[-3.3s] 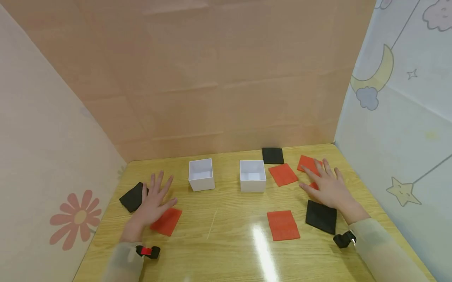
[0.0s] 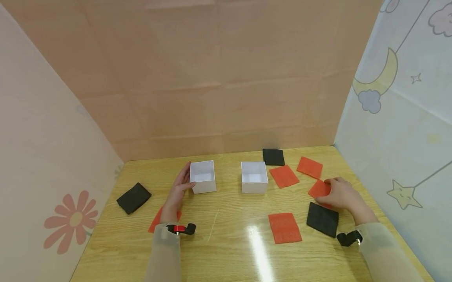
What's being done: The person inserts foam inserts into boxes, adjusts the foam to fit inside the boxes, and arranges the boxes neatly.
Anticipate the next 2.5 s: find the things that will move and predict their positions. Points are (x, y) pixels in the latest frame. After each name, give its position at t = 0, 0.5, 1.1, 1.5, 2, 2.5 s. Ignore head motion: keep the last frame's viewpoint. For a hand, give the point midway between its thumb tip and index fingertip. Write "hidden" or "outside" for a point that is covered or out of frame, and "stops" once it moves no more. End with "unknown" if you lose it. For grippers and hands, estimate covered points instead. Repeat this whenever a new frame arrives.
red foam square: (321, 190) (323, 190) (326, 191) (329, 187) (310, 175) (284, 172)
right hand: (327, 193) (331, 194) (333, 195) (334, 189) (315, 177) (290, 174)

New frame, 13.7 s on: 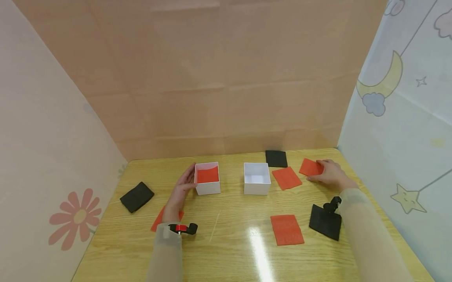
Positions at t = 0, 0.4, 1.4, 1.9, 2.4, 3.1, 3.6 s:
red foam square: (311, 168) (311, 168) (311, 169) (312, 169) (313, 169) (311, 163) (302, 160)
right hand: (319, 171) (318, 171) (318, 171) (318, 171) (318, 170) (317, 164) (307, 161)

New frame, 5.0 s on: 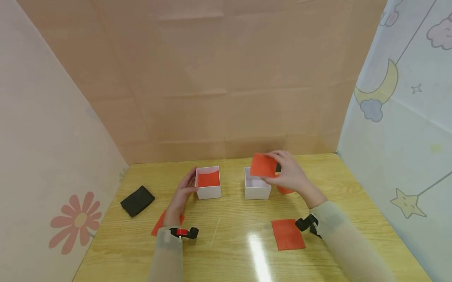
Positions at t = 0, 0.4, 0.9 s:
red foam square: (263, 166) (247, 168) (230, 170)
right hand: (267, 168) (249, 171) (231, 172)

